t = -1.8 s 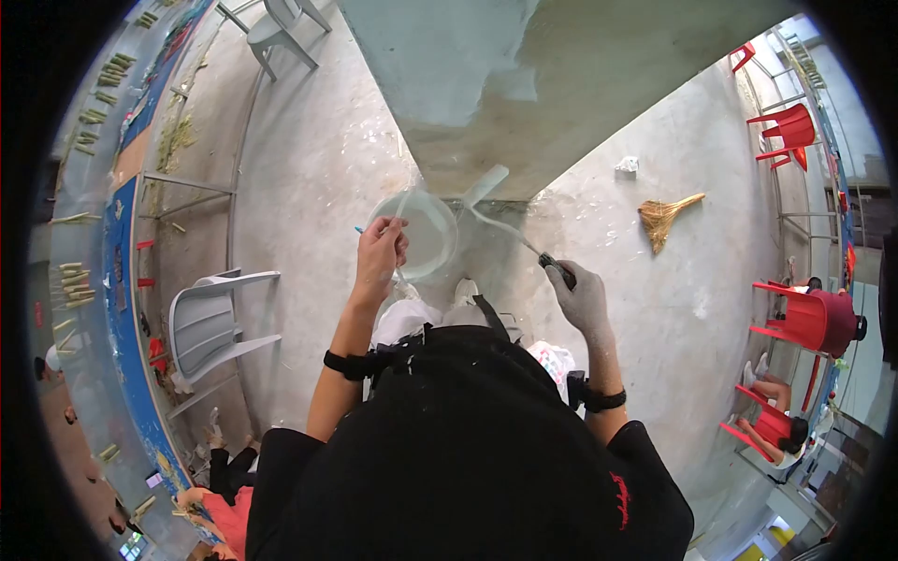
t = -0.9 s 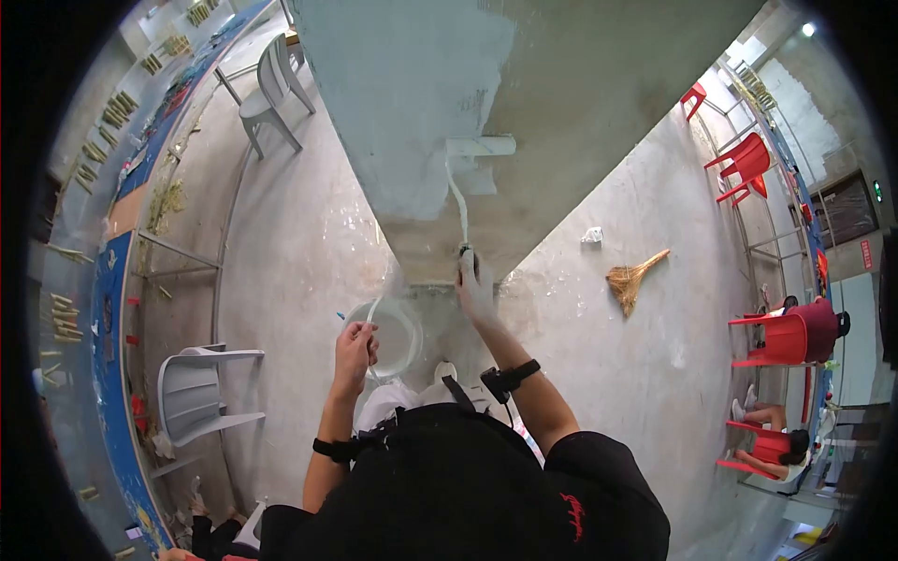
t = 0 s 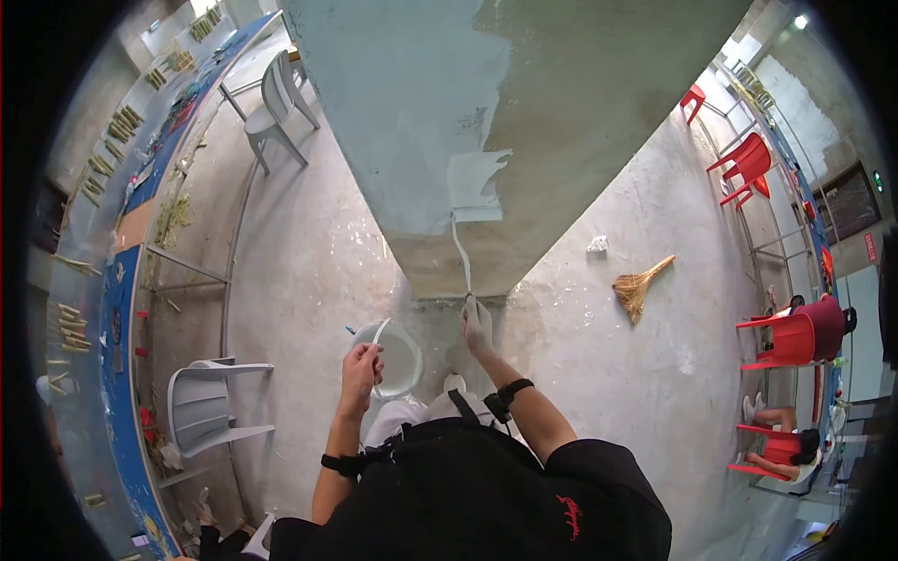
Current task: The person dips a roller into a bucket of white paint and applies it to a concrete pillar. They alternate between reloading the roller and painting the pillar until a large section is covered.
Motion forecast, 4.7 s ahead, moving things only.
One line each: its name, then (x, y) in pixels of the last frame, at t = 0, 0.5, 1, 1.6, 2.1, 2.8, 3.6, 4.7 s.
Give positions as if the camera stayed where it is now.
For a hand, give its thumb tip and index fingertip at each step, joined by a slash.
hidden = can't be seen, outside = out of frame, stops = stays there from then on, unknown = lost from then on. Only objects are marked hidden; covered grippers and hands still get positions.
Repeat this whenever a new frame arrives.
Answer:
small paint roller: (462, 251) (470, 230) (448, 205) (450, 204) (460, 225) (467, 240) (472, 236) (490, 257)
white paint bucket: (386, 359) (387, 360) (390, 362) (384, 363) (383, 366) (379, 368) (377, 370) (332, 379)
left hand: (375, 346)/(381, 351) (375, 349)/(381, 354) (375, 350)/(380, 356) (370, 352)/(376, 357) (370, 356)/(377, 361) (367, 361)/(374, 365) (363, 362)/(370, 366) (322, 372)/(329, 379)
right hand: (471, 299)/(466, 315) (459, 296)/(463, 290) (448, 276)/(448, 270) (442, 265)/(445, 273) (455, 282)/(456, 286) (462, 294)/(463, 303) (467, 288)/(467, 302) (493, 317)/(500, 327)

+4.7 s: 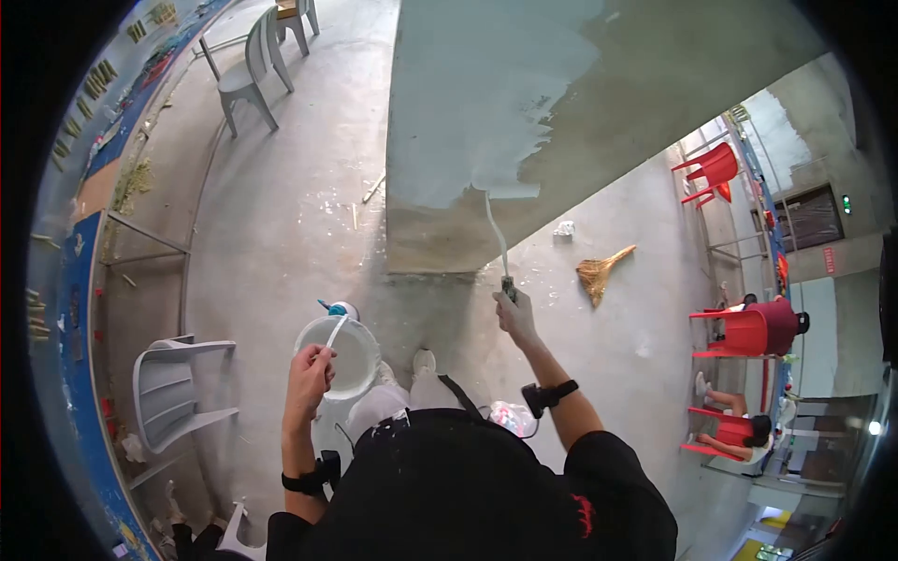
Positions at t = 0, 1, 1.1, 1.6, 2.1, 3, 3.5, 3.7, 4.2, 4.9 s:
small paint roller: (498, 234) (457, 233) (456, 234) (478, 219) (502, 206) (512, 184) (512, 186) (515, 186) (503, 200) (519, 171)
white paint bucket: (338, 358) (306, 358) (305, 358) (297, 351) (308, 349) (316, 346) stops
left hand: (328, 350)/(335, 357) (299, 349)/(305, 356) (298, 350)/(304, 357) (291, 345)/(298, 351) (302, 341)/(307, 348) (311, 335)/(318, 343) stops
right hand: (498, 292)/(505, 302) (463, 266)/(454, 291) (462, 269)/(454, 294) (484, 258)/(474, 283) (505, 250)/(493, 273) (514, 233)/(500, 261) (514, 231)/(500, 259) (518, 233)/(503, 260) (505, 237)/(491, 263) (518, 223)/(499, 248)

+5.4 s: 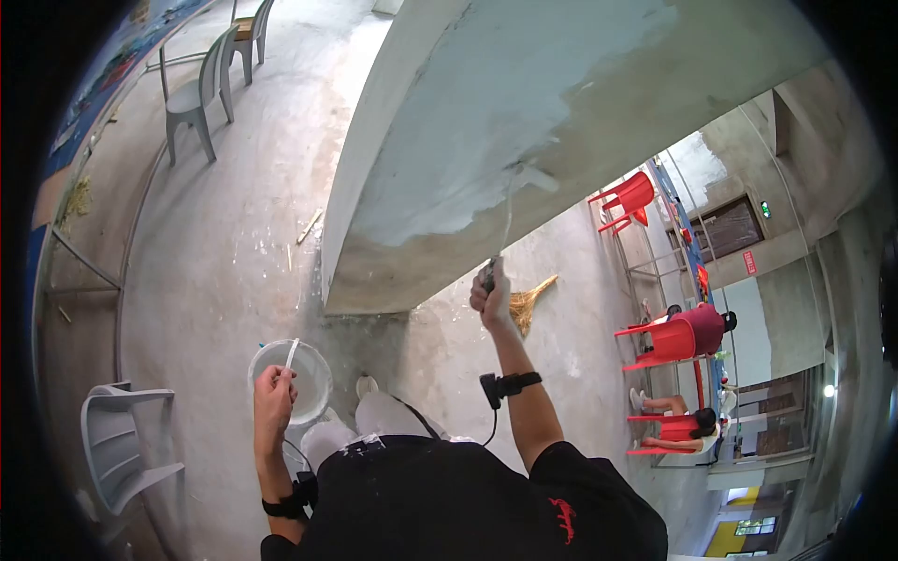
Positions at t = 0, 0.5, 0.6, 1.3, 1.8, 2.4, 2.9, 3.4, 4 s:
small paint roller: (509, 216) (494, 231) (494, 230) (480, 236) (520, 196) (488, 232) (559, 149) (608, 91) (494, 201)
right hand: (504, 259)/(485, 282) (496, 269)/(482, 296) (497, 272)/(482, 299) (481, 274)/(466, 298) (512, 244)/(492, 265) (490, 272)/(478, 298) (546, 208)/(517, 233) (590, 148)/(560, 170) (495, 248)/(473, 273)

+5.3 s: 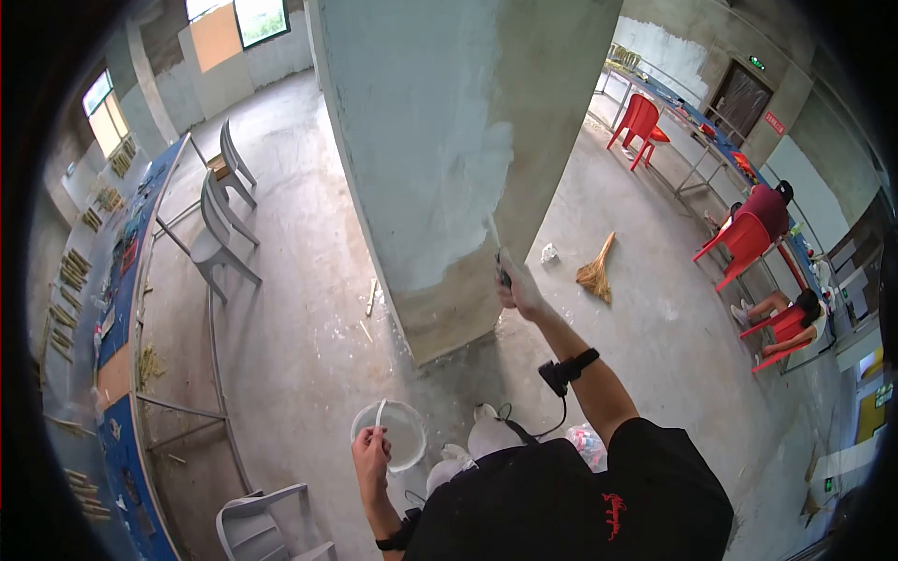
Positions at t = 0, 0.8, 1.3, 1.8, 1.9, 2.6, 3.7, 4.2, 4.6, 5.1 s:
small paint roller: (491, 220) (496, 242) (503, 233) (521, 184) (516, 192) (489, 225) (463, 257) (456, 256) (453, 299) (479, 290)
right hand: (505, 251)/(501, 281) (510, 276)/(507, 305) (517, 266)/(511, 295) (534, 228)/(523, 257) (531, 235)/(521, 264) (507, 264)/(503, 294) (476, 284)/(476, 312) (469, 285)/(470, 313) (470, 325)/(475, 349) (495, 312)/(500, 338)

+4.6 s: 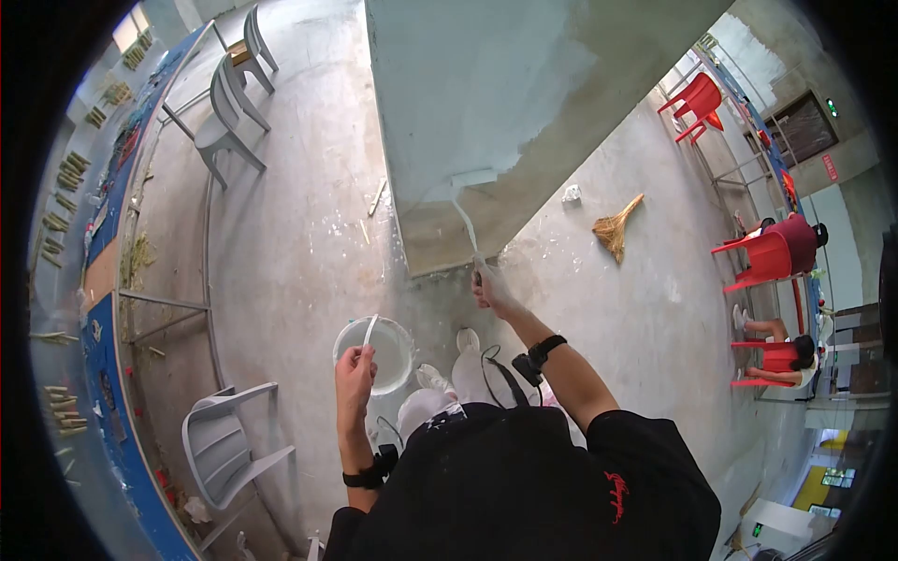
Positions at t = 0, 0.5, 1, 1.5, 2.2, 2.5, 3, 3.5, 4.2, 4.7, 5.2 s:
small paint roller: (467, 222) (498, 219) (525, 183) (564, 116) (540, 133) (568, 76) outside outside (516, 15) hidden outside
left hand: (368, 346)/(374, 353) (370, 350)/(375, 357) (369, 349)/(375, 356) (370, 348)/(376, 355) (367, 345)/(373, 352) (372, 340)/(378, 348) (368, 340)/(372, 344) (333, 339)/(343, 342) (332, 329)/(344, 329) stops
right hand: (479, 255)/(479, 282) (510, 247)/(508, 276) (536, 224)/(529, 254) (574, 173)/(560, 206) (550, 182)/(536, 212) (578, 135)/(563, 172) (606, 50)/(589, 93) outside (520, 77)/(503, 119) outside outside/(487, 47)

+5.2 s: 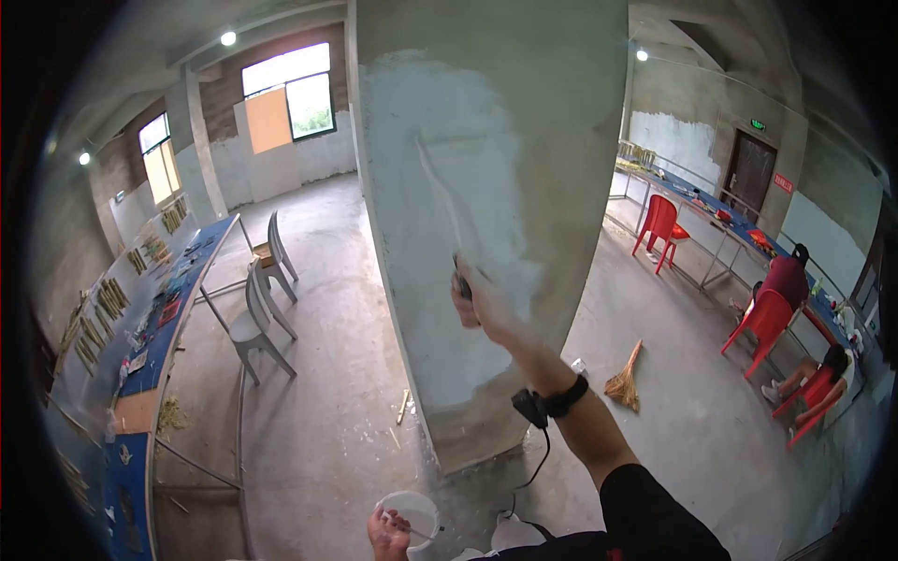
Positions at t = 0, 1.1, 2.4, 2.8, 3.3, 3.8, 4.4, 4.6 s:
small paint roller: (449, 205) (477, 410) (445, 534) (455, 531) (507, 510) (533, 384) (521, 242) (506, 262)
white paint bucket: (407, 522) (408, 530) (404, 533) (423, 520) (452, 504) (490, 493) (514, 510) (515, 505)
left hand: (377, 507)/(387, 511) (378, 517)/(387, 521) (410, 528)/(416, 532) (416, 513)/(423, 514) (442, 496)/(447, 498) (473, 488)/(478, 493) (499, 495)/(505, 505) (500, 496)/(505, 505)
right hand: (462, 254)/(461, 290) (489, 432)/(494, 453) (457, 534)/(469, 526) (491, 527)/(507, 521) (554, 513)/(562, 514) (566, 416)/(565, 426) (543, 295)/(535, 303) (525, 312)/(517, 324)

